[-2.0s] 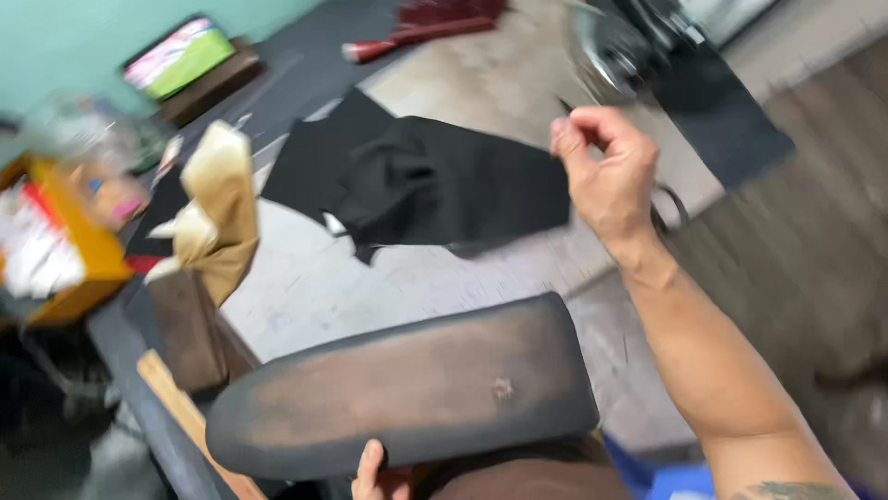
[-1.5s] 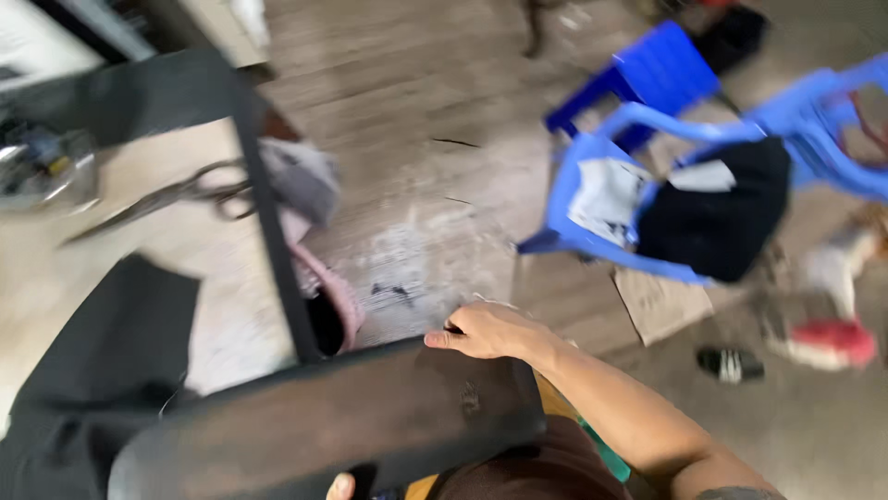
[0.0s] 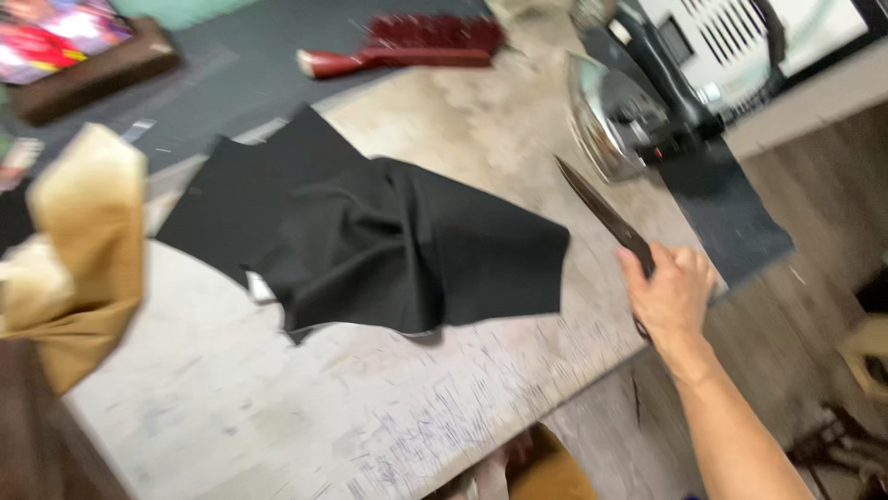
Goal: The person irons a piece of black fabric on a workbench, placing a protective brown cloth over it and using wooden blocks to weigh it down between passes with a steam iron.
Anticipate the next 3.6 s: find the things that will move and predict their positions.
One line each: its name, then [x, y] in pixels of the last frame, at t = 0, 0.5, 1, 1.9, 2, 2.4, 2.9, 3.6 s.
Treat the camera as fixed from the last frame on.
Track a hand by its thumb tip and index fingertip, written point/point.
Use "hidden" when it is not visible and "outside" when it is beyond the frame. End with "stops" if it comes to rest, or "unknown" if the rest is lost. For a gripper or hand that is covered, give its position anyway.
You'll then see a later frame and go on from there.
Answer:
large tailor's scissors: [631, 243] [403, 82] [289, 62] [310, 50] stops
red hand brush: [409, 49] [409, 49] outside [325, 4] stops
scorched brown pressing cloth: [76, 250] [76, 250] [76, 250] [76, 250] [76, 250] [38, 181] [156, 52] [156, 52]
dark wooden block: [25, 417] [25, 417] [25, 417] outside outside [39, 379] outside outside
left hand: [460, 424]/[454, 417] [408, 356]/[413, 335] [376, 320]/[378, 305] [72, 427]/outside [63, 430]/outside [56, 429]/outside [112, 206]/[98, 167] [157, 158]/[128, 175]
right hand: [620, 262]/[647, 251] [411, 93]/[430, 68] [303, 36]/[304, 2] [342, 127]/[345, 117] [251, 157]/[250, 146] [82, 145]/[48, 127] [296, 165]/[306, 126] [309, 188]/[309, 168]

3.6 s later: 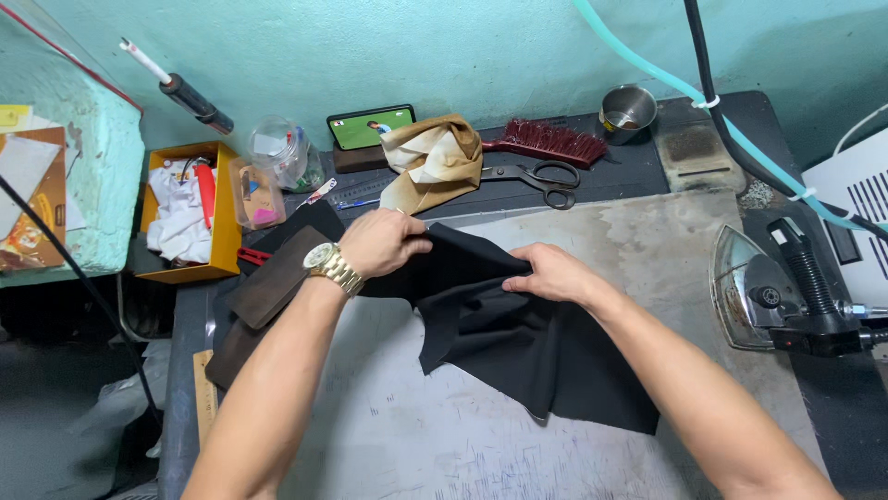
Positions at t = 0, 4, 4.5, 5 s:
black fabric panel with white interfacing: [513, 326] hidden hidden outside
red hand brush: [544, 143] outside outside [467, 200]
left hand: [426, 243]/[406, 246] outside outside [522, 277]/[535, 244]

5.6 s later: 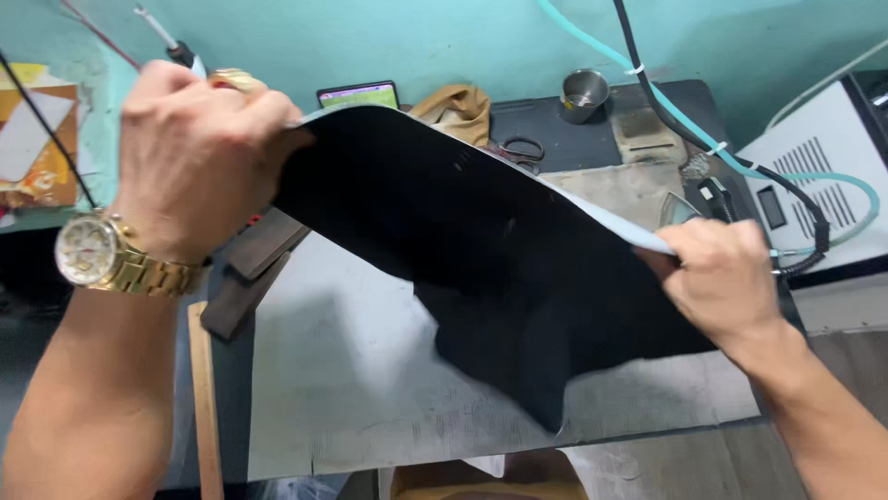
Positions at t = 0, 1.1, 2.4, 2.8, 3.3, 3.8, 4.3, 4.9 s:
black fabric panel with white interfacing: [499, 264] [475, 282] [488, 321] [481, 315] [489, 316] [489, 308] [491, 314] [489, 322]
left hand: [309, 121]/[279, 139] [308, 382]/[302, 392] [403, 360]/[404, 334] [425, 282]/[430, 263] [445, 259]/[452, 239] [524, 293]/[531, 280] [385, 296]/[393, 281] [383, 344]/[381, 315]
right hand: [640, 255]/[664, 262] [648, 334]/[672, 321] [549, 355]/[569, 336] [486, 286]/[490, 276] [546, 235]/[546, 228] [554, 318]/[554, 308] [485, 345]/[485, 335] [385, 379]/[390, 369]

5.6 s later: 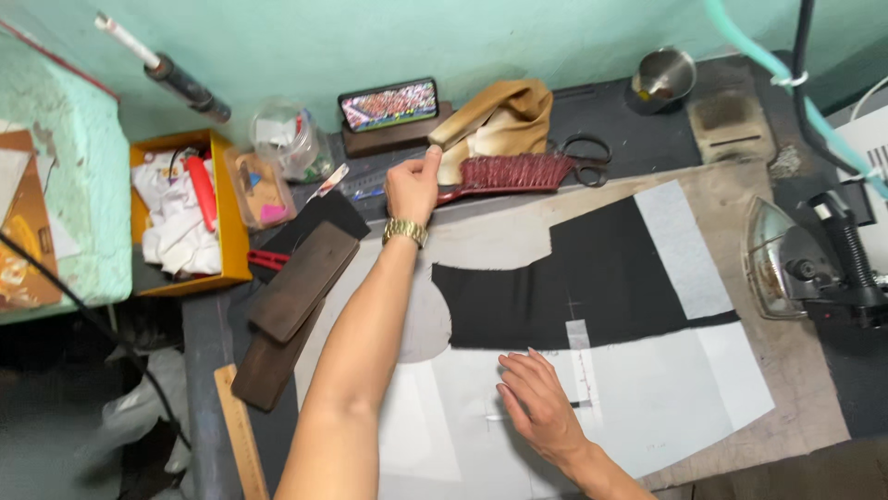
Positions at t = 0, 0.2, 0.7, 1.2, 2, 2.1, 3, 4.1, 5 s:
scorched brown pressing cloth: [497, 122] [510, 121] [584, 148] [605, 265] [560, 327] [574, 348] [552, 408] [541, 406] [553, 422]
steam iron: [812, 264] [812, 264] [812, 264] [812, 264] [812, 264] [812, 264] [812, 264] [799, 266] [612, 368]
left hand: [437, 152]/[438, 178] [483, 85]/[486, 104] [670, 108]/[598, 131] [430, 245]/[408, 294] [355, 342]/[366, 354] [361, 395]/[370, 405] [490, 443]/[494, 422] [427, 337]/[421, 319] [481, 426]/[473, 414]
right hand: [502, 386]/[502, 379] [556, 307]/[551, 295] [606, 160]/[717, 24] [657, 295]/[658, 249] [783, 246]/[790, 268] [798, 302]/[817, 317] [605, 428]/[602, 412] [796, 242]/[807, 238] [578, 383]/[598, 358]

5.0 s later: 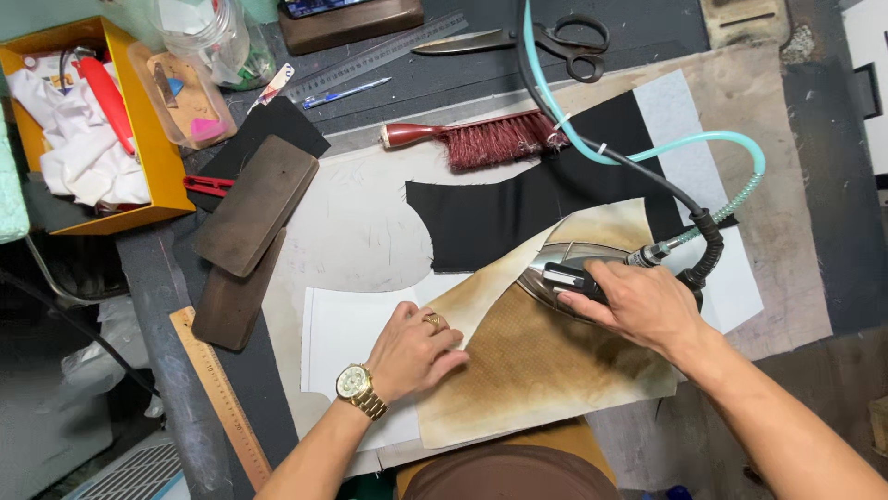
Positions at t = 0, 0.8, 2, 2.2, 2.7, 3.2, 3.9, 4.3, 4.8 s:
steam iron: [604, 282] [570, 265] [537, 273] [533, 273] [515, 273] [486, 273] stops
dark wooden block: [257, 204] [257, 204] [257, 204] [257, 204] [257, 204] [257, 204] [324, 292] [331, 334] [321, 255]
left hand: [467, 350]/[457, 339] [439, 218]/[444, 194] [442, 228]/[438, 186] [443, 225]/[439, 182] [444, 221]/[440, 178] [420, 199]/[422, 168] [348, 318]/[315, 294] [357, 355]/[325, 341] [349, 244]/[330, 233]
right hand: [569, 299]/[589, 272] [527, 301]/[559, 286] [499, 305]/[530, 286] [492, 303]/[528, 288] [470, 297]/[508, 289] [449, 300]/[486, 286] [449, 307]/[487, 289] stops

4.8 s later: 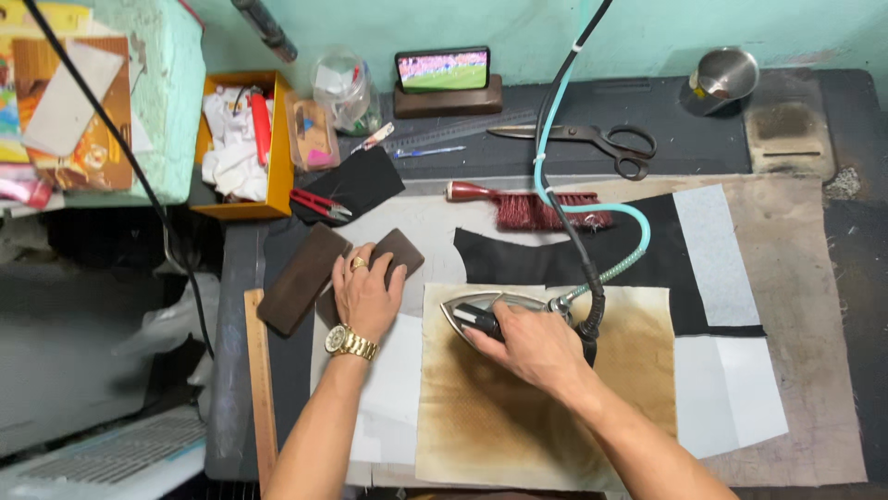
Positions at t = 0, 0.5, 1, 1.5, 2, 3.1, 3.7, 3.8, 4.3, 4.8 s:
dark wooden block: [377, 272] [379, 277] [379, 277] [379, 277] [379, 277] [379, 277] [379, 277] [379, 277] [355, 278] [300, 280]
thick dark wooden block: [448, 100] [448, 100] [443, 95] [452, 128] [451, 124] [368, 390] [343, 448] [341, 432] [338, 457] [338, 457]
smartphone playing video: [443, 71] [443, 71] [444, 72] [451, 104] [446, 80] [451, 85] stops
left hand: [402, 268]/[389, 256] [392, 177]/[383, 150] [406, 111]/[395, 74] [410, 143]/[405, 107] [414, 116]/[403, 86] [385, 414]/[355, 392] [367, 450]/[335, 436] [363, 429]/[335, 416] [383, 291]/[369, 248] [340, 333]/[325, 305]
right hand: [469, 333]/[503, 331] [483, 197]/[487, 188] [489, 45]/[489, 68] [492, 85]/[491, 100] [474, 54]/[492, 83] [476, 341]/[490, 308] [478, 345]/[506, 330] stops

